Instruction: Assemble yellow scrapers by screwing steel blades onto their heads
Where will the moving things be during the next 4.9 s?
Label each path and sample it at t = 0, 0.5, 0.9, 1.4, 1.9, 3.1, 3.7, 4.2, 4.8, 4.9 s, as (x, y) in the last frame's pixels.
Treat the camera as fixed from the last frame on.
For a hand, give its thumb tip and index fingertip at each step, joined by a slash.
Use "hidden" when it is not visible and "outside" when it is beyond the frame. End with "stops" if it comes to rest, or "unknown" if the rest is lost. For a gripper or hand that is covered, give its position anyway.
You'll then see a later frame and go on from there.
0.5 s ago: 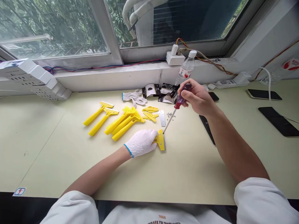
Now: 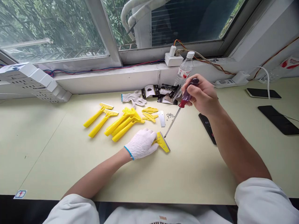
red-handled screwdriver: (180, 108) (171, 115) (171, 115) (171, 119) (170, 122) (170, 125) (168, 124) (173, 126) (163, 128) (163, 129)
left hand: (157, 143)/(154, 142) (158, 142)/(157, 140) (158, 142)/(157, 140) (159, 142)/(161, 134) (158, 142)/(161, 135) (158, 144)/(161, 137) (158, 143)/(160, 137) (158, 144)/(162, 136) (158, 144)/(160, 138) (158, 144)/(160, 138)
right hand: (187, 87)/(188, 88) (172, 99)/(173, 98) (172, 100)/(173, 99) (172, 110)/(172, 105) (169, 109)/(174, 112) (173, 114)/(160, 106) (176, 112)/(164, 108) (169, 119)/(165, 116) (165, 127)/(163, 120) (167, 124)/(164, 120)

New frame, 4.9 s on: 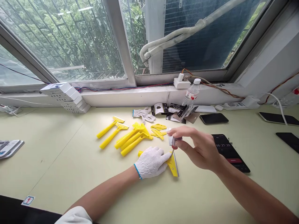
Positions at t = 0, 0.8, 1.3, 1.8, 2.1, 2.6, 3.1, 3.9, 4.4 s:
red-handled screwdriver: (174, 147) (178, 143) (177, 144) (179, 144) (181, 144) (183, 145) (180, 143) (181, 144) (182, 144)
right hand: (177, 143)/(175, 140) (181, 136)/(182, 134) (180, 137)/(181, 133) (182, 135)/(185, 134) (188, 138)/(180, 134) (185, 138)/(181, 132) (177, 135)/(175, 125) (187, 141)/(178, 132) (188, 142)/(181, 135)

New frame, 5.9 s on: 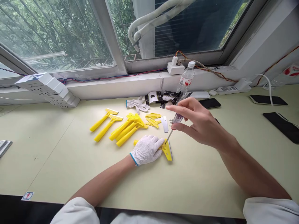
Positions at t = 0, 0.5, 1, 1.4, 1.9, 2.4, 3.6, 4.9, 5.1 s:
red-handled screwdriver: (172, 129) (171, 129) (173, 129) (161, 131) (147, 133) (149, 130) (171, 120) (170, 122) (169, 122)
right hand: (174, 125)/(165, 109) (175, 126)/(163, 116) (173, 126)/(167, 116) (165, 131)/(167, 122) (148, 136)/(145, 136) (152, 131)/(150, 135) (169, 117)/(170, 115) (167, 115)/(169, 119) (169, 118)/(168, 106)

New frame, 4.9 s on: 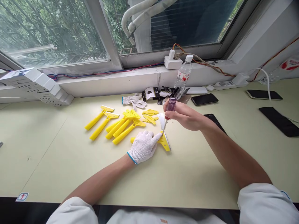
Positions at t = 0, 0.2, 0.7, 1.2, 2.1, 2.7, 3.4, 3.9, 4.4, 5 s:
red-handled screwdriver: (167, 119) (166, 119) (170, 122) (171, 124) (169, 121) (172, 119) (175, 115) (184, 129) (188, 136) (188, 136)
yellow scraper with steel blade: (155, 141) (155, 142) (155, 141) (155, 142) (154, 142) (154, 142) (154, 141) (154, 137) (148, 130) (148, 130)
left hand: (155, 142)/(160, 134) (155, 142)/(160, 134) (155, 142)/(161, 134) (155, 142)/(161, 134) (155, 142)/(160, 135) (155, 142)/(160, 134) (156, 142)/(159, 136) (154, 140)/(156, 136) (148, 132)/(149, 129) (148, 132)/(149, 129)
right hand: (164, 112)/(166, 115) (167, 115)/(166, 102) (176, 112)/(168, 112) (172, 113)/(176, 106) (170, 111)/(168, 105) (172, 111)/(168, 103) (177, 109)/(179, 96) (176, 113)/(175, 110) (167, 132)/(172, 129) (171, 121)/(174, 120)

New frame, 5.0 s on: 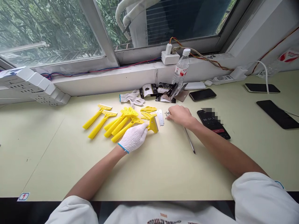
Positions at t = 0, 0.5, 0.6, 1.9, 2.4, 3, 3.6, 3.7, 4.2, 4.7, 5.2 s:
red-handled screwdriver: (186, 132) (186, 132) (186, 132) (186, 132) (186, 132) (183, 123) (166, 116) (166, 116) (165, 117) (165, 127) (162, 133)
yellow scraper with steel blade: (146, 128) (148, 128) (148, 128) (149, 130) (149, 138) stops
left hand: (146, 129)/(148, 127) (147, 130)/(148, 133) (147, 130)/(147, 135) (149, 132)/(152, 131) (148, 139)/(150, 136) (154, 141)/(160, 142) (156, 142)/(159, 142) stops
right hand: (169, 117)/(172, 117) (157, 131)/(153, 129) (153, 127)/(151, 130) (170, 111)/(170, 113) (168, 112)/(167, 115) (176, 112)/(182, 114) (165, 103)/(170, 104) (166, 103)/(170, 104) (166, 103)/(169, 104) (168, 121)/(173, 119) (162, 126)/(177, 125)

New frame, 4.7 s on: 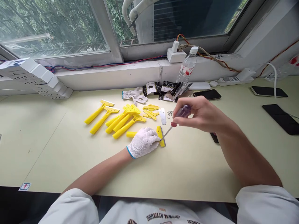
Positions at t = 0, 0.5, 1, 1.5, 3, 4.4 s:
red-handled screwdriver: (173, 125) (171, 130) (171, 136) (168, 130) (164, 134) (167, 140)
right hand: (172, 120)/(176, 118) (166, 125)/(181, 125) (173, 140)/(172, 142) (165, 133)/(164, 129) (159, 129)/(164, 129) (178, 140)/(164, 146)

